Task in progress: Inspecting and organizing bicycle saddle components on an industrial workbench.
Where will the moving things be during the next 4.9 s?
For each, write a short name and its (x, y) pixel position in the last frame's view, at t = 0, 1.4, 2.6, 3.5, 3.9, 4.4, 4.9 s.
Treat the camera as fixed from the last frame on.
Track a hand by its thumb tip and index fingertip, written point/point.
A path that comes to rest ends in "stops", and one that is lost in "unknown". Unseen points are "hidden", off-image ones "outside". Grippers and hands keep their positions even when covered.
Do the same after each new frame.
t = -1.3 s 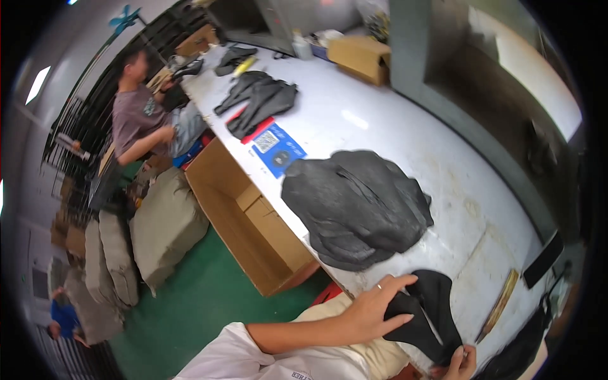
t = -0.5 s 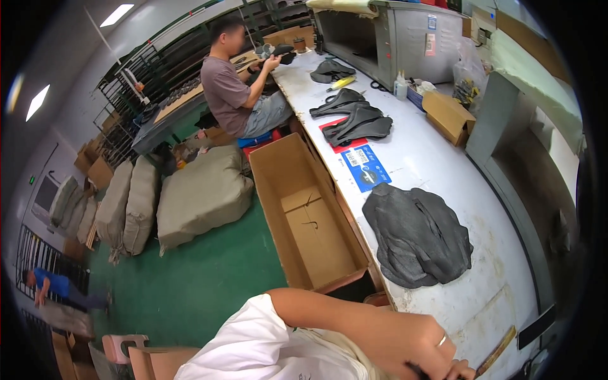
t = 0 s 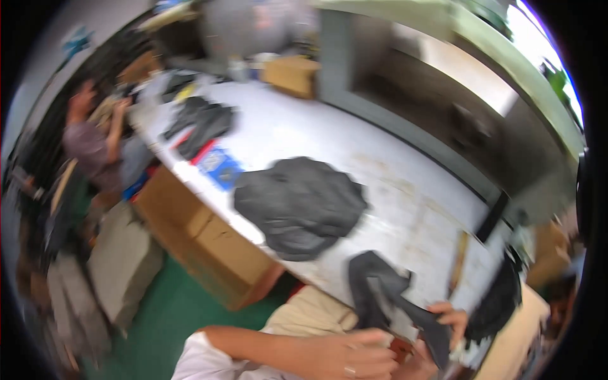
black slotted saddle cover layers: (391, 302) (443, 349) (432, 353) (430, 342) (429, 341) (428, 337) (403, 330)
left hand: outside/(388, 377) (371, 330)/(373, 330) (371, 347)/(371, 343) (362, 344)/(379, 337) (362, 345)/(379, 338) (359, 354)/(380, 341) (391, 309)/(387, 273)
right hand: (416, 344)/(444, 321) (393, 345)/(400, 329) (379, 352)/(394, 349) (414, 334)/(410, 338) (422, 332)/(410, 335) (409, 338)/(393, 337) (384, 336)/(375, 328)

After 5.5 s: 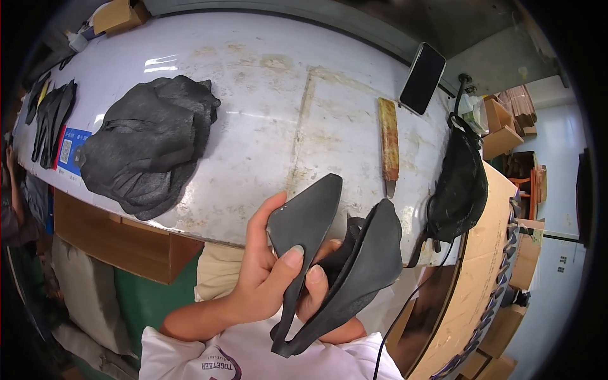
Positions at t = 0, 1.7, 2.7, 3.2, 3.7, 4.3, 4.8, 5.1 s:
black slotted saddle cover layers: (331, 264) (295, 311) (302, 305) (279, 264) (297, 242) (240, 230) (240, 248) (289, 290)
left hand: (298, 251)/(284, 195) (287, 308)/(315, 259) (279, 302)/(289, 258) (261, 279)/(188, 182) (238, 260)/(216, 165) (187, 266)/(173, 192) (174, 280)/(167, 212) (263, 311)/(243, 208)
right hand: (279, 296)/(277, 271) (295, 303)/(300, 297) (287, 314)/(334, 258) (316, 286)/(303, 279) outside/(292, 369) (327, 235)/(298, 255) (285, 290)/(260, 290) (296, 293)/(280, 286)

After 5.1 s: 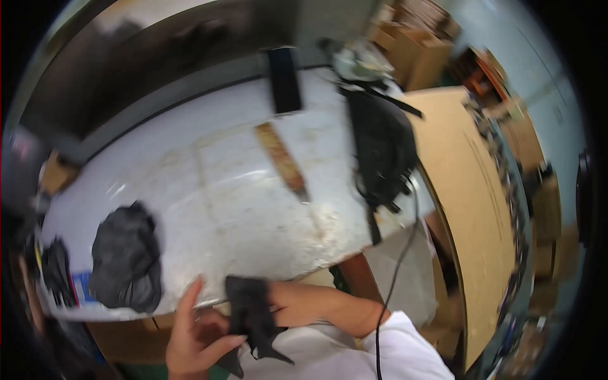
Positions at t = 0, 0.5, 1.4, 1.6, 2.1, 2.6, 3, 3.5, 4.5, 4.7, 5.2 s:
black slotted saddle cover layers: (251, 321) (254, 342) (261, 346) (262, 345) (264, 342) (269, 330) (271, 331) (281, 329) (269, 318) (277, 322) (268, 309)
left hand: (234, 344)/(186, 280) (245, 348)/(242, 302) (251, 348)/(261, 313) (254, 348)/(264, 315) (258, 342)/(258, 309) (249, 340)/(243, 303) (251, 342)/(251, 313) (257, 346)/(257, 317) (242, 334)/(243, 302) (248, 338)/(248, 306) (254, 337)/(247, 295)
right hand: (262, 321)/(248, 321) (256, 306)/(241, 299) (275, 324)/(263, 312) (274, 315)/(276, 307) (268, 323)/(272, 313) (259, 340)/(258, 321) (267, 345)/(265, 325) (279, 327)/(267, 320) (262, 340)/(250, 334) (276, 323)/(253, 324) (277, 345)/(246, 318)

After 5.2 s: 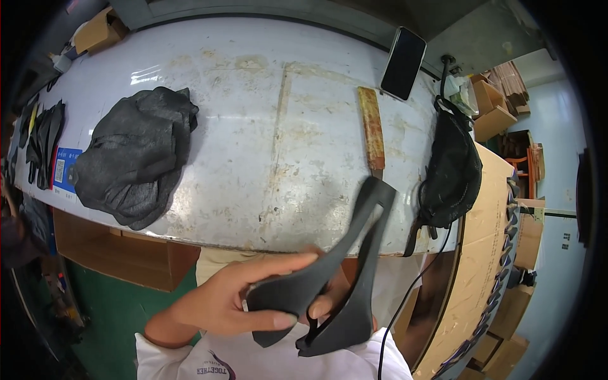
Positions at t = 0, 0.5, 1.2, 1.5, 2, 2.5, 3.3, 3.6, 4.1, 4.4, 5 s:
black slotted saddle cover layers: (325, 285) (317, 266) (307, 228) (283, 207) (277, 190) (271, 189) (186, 223) (213, 233) (241, 246) (227, 265) (222, 278)
left hand: (292, 311)/(306, 260) (280, 289)/(277, 230) (280, 273)/(250, 205) (256, 248)/(205, 194) (263, 243)/(209, 189) (261, 234)/(219, 186) (205, 221)/(192, 182) (237, 266)/(258, 205) (279, 264)/(276, 226) (301, 206)/(299, 189) (283, 193)/(278, 168)
right hand: (322, 329)/(287, 285) (288, 317)/(281, 262) (300, 262)/(281, 278) (304, 279)/(303, 313) (298, 285)/(292, 304) (253, 332)/(276, 263) (284, 308)/(300, 292) (313, 276)/(294, 240) (289, 250)/(299, 253) (285, 251)/(287, 261) (255, 267)/(259, 273)

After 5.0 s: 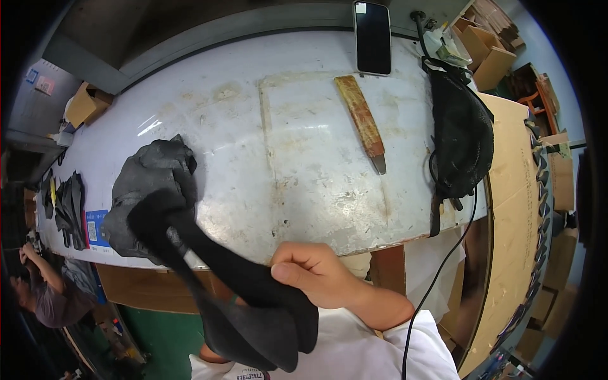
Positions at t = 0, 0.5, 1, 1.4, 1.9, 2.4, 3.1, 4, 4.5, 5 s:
black slotted saddle cover layers: (242, 294) (253, 279) (289, 305) (253, 312) (227, 304) (269, 297) (268, 309) (277, 310) (270, 321) (246, 290)
left hand: (280, 209)/(276, 184) (369, 196)/(349, 166) (384, 281)/(370, 246) (408, 270)/(398, 236) (226, 248)/(224, 212) (226, 281)/(253, 212) (276, 271)/(277, 241) (286, 277)/(294, 269) (256, 316)/(277, 305) (262, 256)/(282, 244)
right hand: (270, 280)/(277, 284) (292, 287)/(300, 304) (305, 305)/(298, 295) (321, 298)/(294, 288) (313, 274)/(289, 281) (281, 257)/(289, 254) (292, 246)/(300, 256) (294, 258)/(307, 258) (275, 264)/(284, 275) (294, 279)/(301, 291)

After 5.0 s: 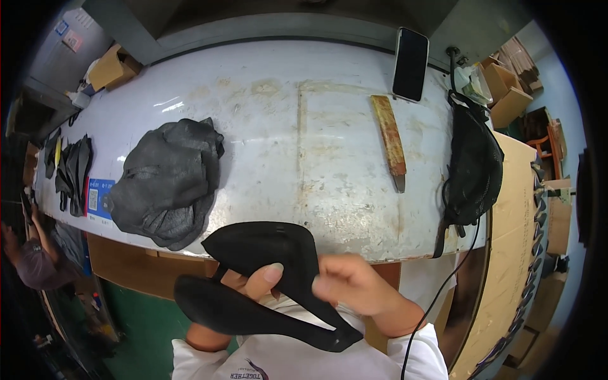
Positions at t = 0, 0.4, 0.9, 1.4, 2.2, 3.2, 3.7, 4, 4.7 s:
black slotted saddle cover layers: (261, 285) (268, 277) (273, 225) (236, 289) (277, 302) (301, 303) (310, 305) (318, 301) outside
left hand: (286, 252)/(304, 244) (258, 248)/(283, 238) (299, 295)/(312, 254) (277, 280)/(280, 265) (277, 278)/(283, 248) (314, 260)/(305, 260) (316, 252)/(317, 260) (327, 248)/(329, 252) outside
right hand: (311, 280)/(314, 292) (316, 276)/(306, 295) (322, 260)/(317, 249) (301, 273)/(320, 265) (358, 250)/(370, 220) (317, 257)/(326, 231) (325, 258)/(337, 273) (337, 240)/(341, 259) (370, 254)/(370, 251)

